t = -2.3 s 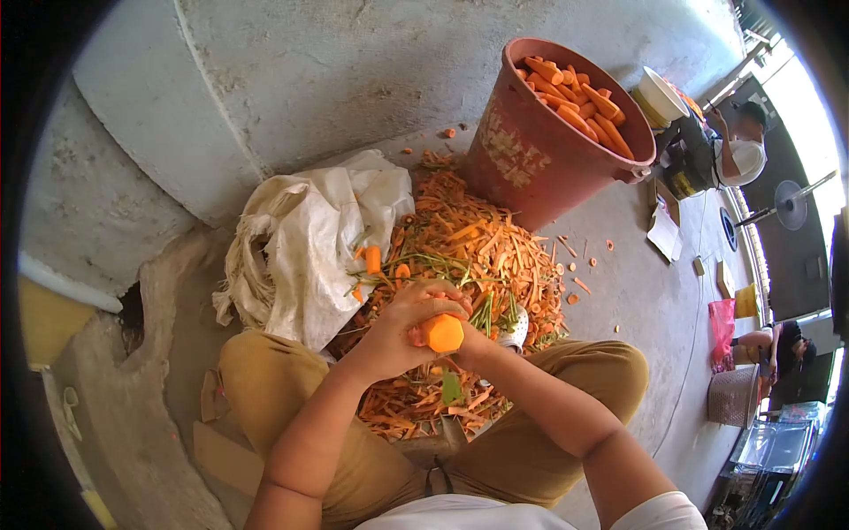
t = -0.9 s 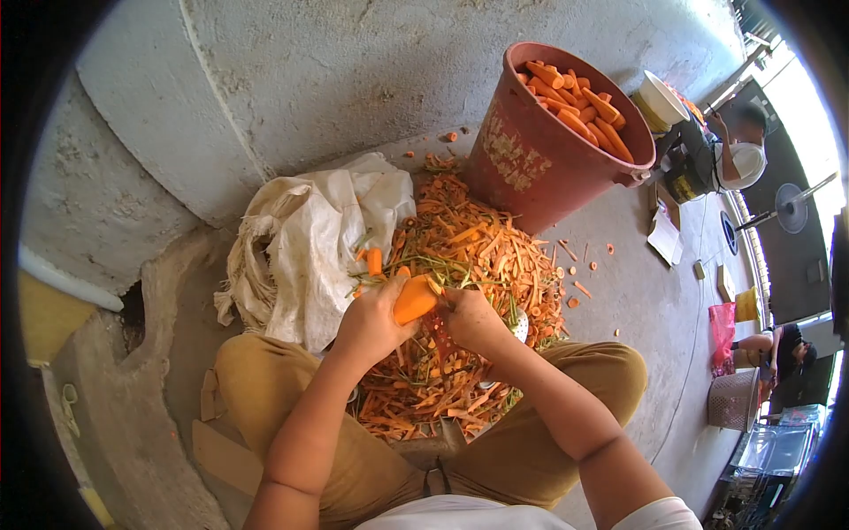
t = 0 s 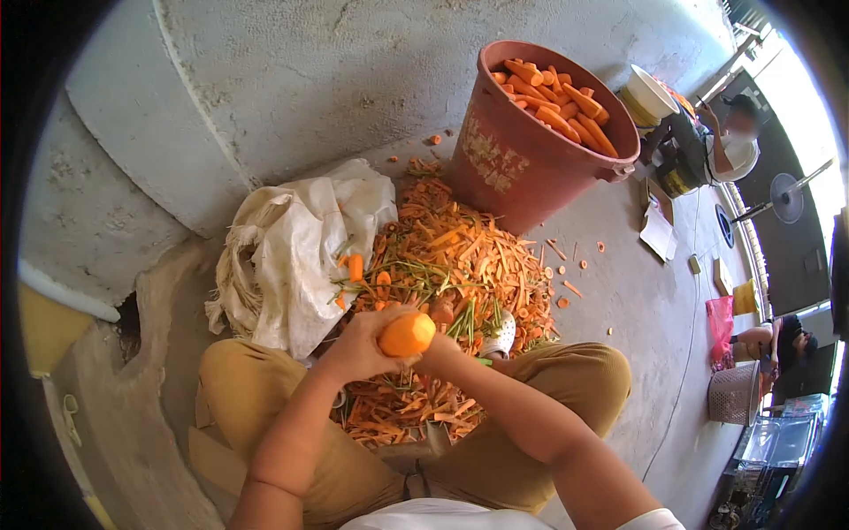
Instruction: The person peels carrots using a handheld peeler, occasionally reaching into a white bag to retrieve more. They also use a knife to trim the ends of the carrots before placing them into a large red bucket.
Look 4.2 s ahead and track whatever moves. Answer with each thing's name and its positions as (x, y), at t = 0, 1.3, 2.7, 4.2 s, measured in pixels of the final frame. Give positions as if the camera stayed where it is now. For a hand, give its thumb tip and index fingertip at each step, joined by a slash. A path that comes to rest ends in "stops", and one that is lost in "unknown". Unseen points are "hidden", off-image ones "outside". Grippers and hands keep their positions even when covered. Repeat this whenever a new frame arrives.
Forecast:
red plastic grater-peeler: hidden (431, 375) (428, 329) (425, 326)
green-handled knife: (486, 360) (418, 365) (423, 318) (419, 313)
left hand: (414, 361)/(418, 319) (308, 287)/(303, 285) (279, 285)/(281, 279) (284, 279)/(278, 267)
right hand: (415, 361)/(419, 354) (428, 375)/(444, 367) (431, 318)/(426, 307) (427, 317)/(431, 307)

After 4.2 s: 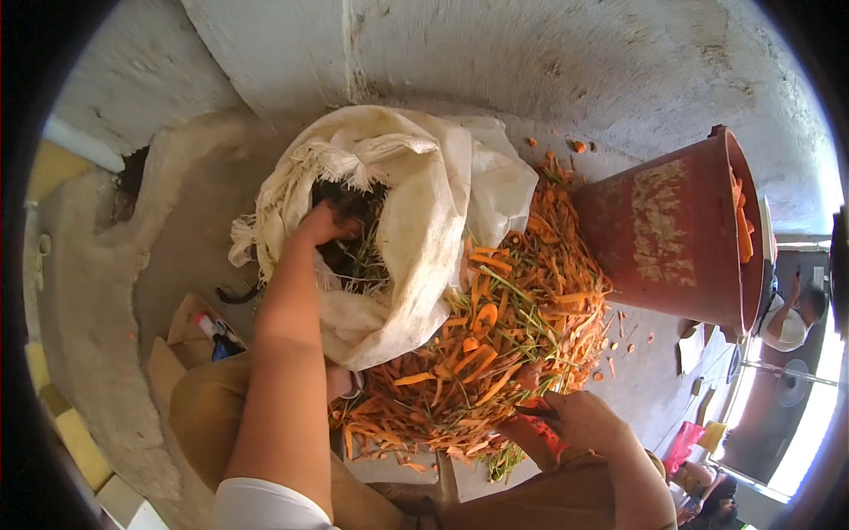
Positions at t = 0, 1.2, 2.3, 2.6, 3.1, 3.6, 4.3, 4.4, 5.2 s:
long carrot: hidden (598, 512) (591, 458) (573, 503) (585, 512) (566, 487) (577, 508) (572, 495) (563, 482)
red plastic grater-peeler: (539, 432) (586, 488) (654, 468) (631, 495) (700, 443) (630, 496) (712, 448) (658, 493) (652, 491)
green-handled knife: (537, 412) (612, 480) (671, 470) (661, 487) (710, 451) (662, 487) (727, 457) (680, 494) (675, 490)
left hand: (351, 235)/(347, 210) outside/(560, 506) (585, 452)/(591, 461) (593, 486)/(605, 482) (592, 505)/(600, 496) (580, 472)/(594, 471) (584, 504)/(589, 497) (588, 484)/(598, 479) (572, 469)/(589, 468)
right hand: (548, 426)/(553, 411) (605, 481)/(587, 477) (686, 458)/(664, 452) (669, 482)/(651, 481) (724, 437)/(707, 443) (660, 484)/(647, 482) (730, 445)/(711, 449) (686, 484)/(668, 485) (678, 481)/(666, 477)

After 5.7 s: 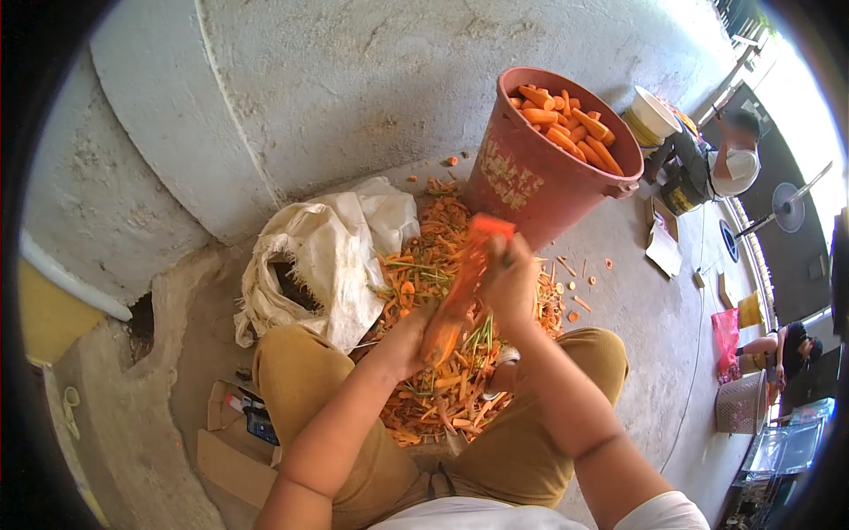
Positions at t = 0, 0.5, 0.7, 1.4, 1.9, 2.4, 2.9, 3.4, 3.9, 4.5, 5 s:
long carrot: (446, 331) (431, 327) (438, 340) (427, 316) (425, 331) (419, 318) (431, 322) (426, 338) (430, 316) (435, 316) (451, 332)
red plastic grater-peeler: (478, 262) (459, 285) (447, 300) (515, 235) (447, 287) (445, 293) (527, 224) (438, 308) (494, 260) (474, 316) (462, 306)
green-handled knife: (508, 256) (492, 272) (473, 289) (550, 232) (477, 273) (478, 279) (561, 220) (469, 296) (517, 254) (480, 292) (473, 336)
left hand: (435, 295)/(459, 303) (421, 297)/(452, 301) (423, 298)/(448, 298) (426, 296)/(449, 302) (421, 289)/(447, 296) (415, 288)/(441, 289) (425, 296)/(450, 308) (423, 295)/(450, 307) (435, 310)/(421, 297) (440, 307)/(439, 302) (459, 350)/(455, 332)
right hand: (492, 238)/(494, 248) (469, 261)/(465, 268) (458, 273)/(458, 280) (532, 215)/(521, 228) (464, 255)/(467, 267) (455, 266)/(454, 282) (543, 205)/(537, 228) (448, 282)/(459, 291) (500, 236)/(494, 241) (478, 304)/(479, 295) (469, 319)/(464, 308)

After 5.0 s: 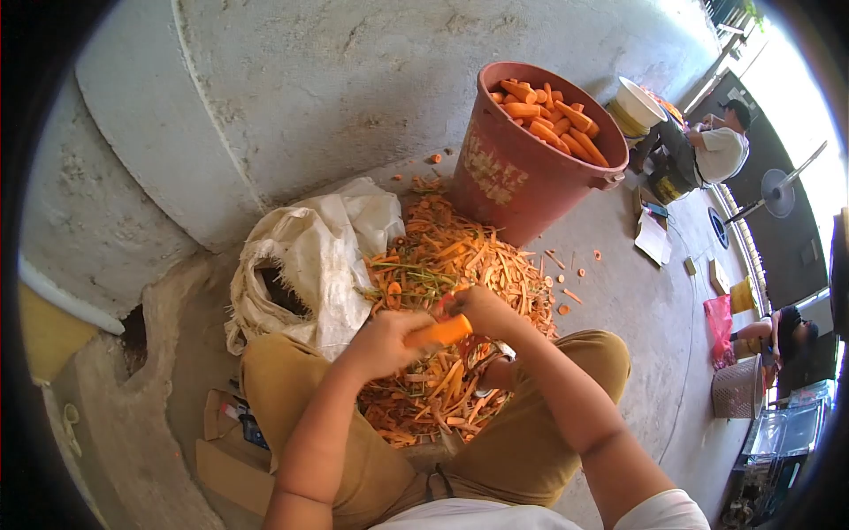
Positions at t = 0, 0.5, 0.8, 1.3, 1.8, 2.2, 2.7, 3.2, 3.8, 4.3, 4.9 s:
long carrot: (436, 333) (435, 335) (407, 306) (419, 305) (412, 302) (420, 309) (424, 335) (407, 374) (514, 166) (510, 232) (487, 247)
red plastic grater-peeler: (448, 305) (417, 344) (436, 310) (446, 295) (443, 329) (446, 334) (443, 366) (440, 391) (426, 377) (426, 391) (444, 363)
green-handled knife: (460, 335) (456, 370) (459, 288) (470, 282) (441, 304) (445, 304) (470, 336) (489, 361) (429, 357) (428, 356) (434, 344)
left hand: (445, 351)/(441, 332) (440, 348)/(438, 309) (412, 325)/(405, 281) (415, 333)/(406, 305) (411, 324)/(403, 301) (415, 334)/(411, 309) (432, 377)/(431, 359) (380, 370)/(385, 366) (501, 197)/(496, 170) (491, 258)/(479, 240) (483, 280)/(476, 242)
right hand: (456, 318)/(450, 307) (420, 321)/(411, 321) (440, 282)/(432, 288) (453, 271)/(445, 284) (448, 314)/(450, 307) (446, 314)/(450, 311) (448, 351)/(452, 350) (449, 393)/(448, 390) (437, 379)/(434, 372) (442, 389)/(441, 384) (454, 362)/(450, 357)

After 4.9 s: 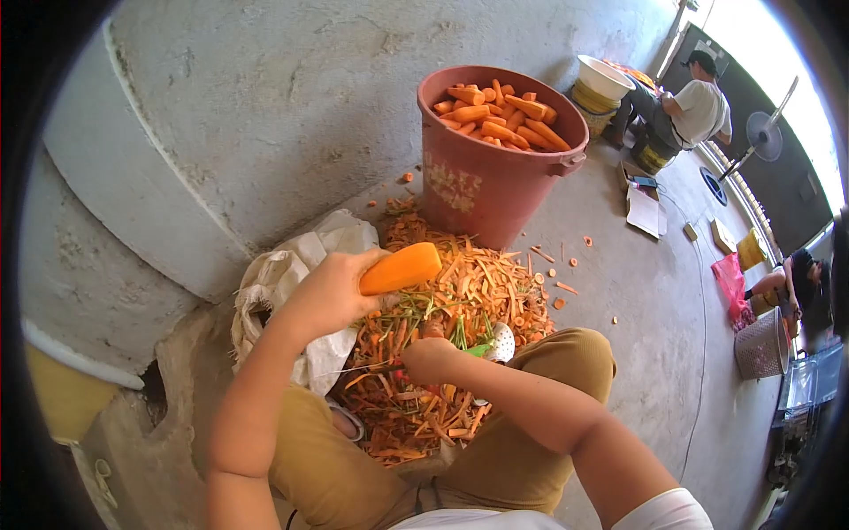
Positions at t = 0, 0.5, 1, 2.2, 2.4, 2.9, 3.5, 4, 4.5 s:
long carrot: (399, 269) (435, 170) hidden hidden hidden hidden hidden hidden hidden
thick tapered carrot: hidden hidden hidden hidden hidden hidden hidden (249, 288) (327, 337)
red plastic grater-peeler: (414, 380) (395, 404) (408, 400) (387, 388) (394, 387) (392, 383) (394, 380) (387, 372) (410, 331)
green-handled knife: (402, 363) (435, 372) (413, 370) (378, 382) (384, 380) (384, 375) (387, 370) (375, 355) (417, 300)
white woven sack: (302, 294) (302, 294) (291, 307) (299, 320) (296, 320) (300, 321) (294, 312) stops
left hand: (397, 302)/(391, 266) (401, 186)/(412, 156) (262, 272)/(263, 276) (296, 365)/(286, 376) (300, 369)/(289, 374) (298, 365)/(298, 373) (301, 352)/(303, 360) (234, 293)/(250, 291) (308, 320)/(337, 319)
right hand: (422, 378)/(421, 373) (414, 406)/(415, 401) (417, 399)/(420, 392) (387, 383)/(386, 376) (392, 379)/(391, 372) (391, 375)/(392, 370) (395, 372)/(394, 365) (381, 361)/(376, 353) (401, 302)/(399, 310)

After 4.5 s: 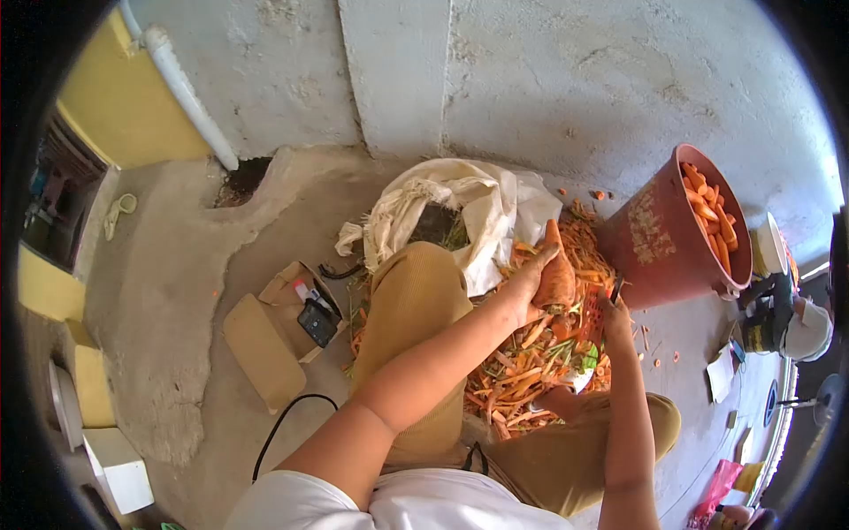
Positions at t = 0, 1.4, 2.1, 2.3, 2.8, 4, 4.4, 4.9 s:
thick tapered carrot: (554, 270) (577, 296) (582, 312) (569, 316) (579, 322) (569, 328) (576, 316) (575, 330)
red plastic grater-peeler: (588, 315) (614, 284) (652, 272) (607, 286) (662, 274) (599, 295) (644, 275) (641, 272)
green-handled knife: (613, 298) (644, 280) (678, 277) (639, 281) (684, 278) (627, 286) (671, 277) (648, 297)
left hand: (558, 246)/(569, 264) (577, 281)/(592, 290) (587, 286)/(599, 302) (581, 286)/(594, 300) (586, 294)/(595, 313) (585, 282)/(598, 302) (587, 288)/(597, 304) (587, 301)/(592, 319)
right hand: (602, 290)/(592, 294) (623, 266)/(624, 268) (661, 259)/(660, 264) (617, 267)/(618, 270) (671, 262)/(672, 268) (613, 272)/(616, 280) (657, 258)/(652, 262) (652, 258)/(655, 265)

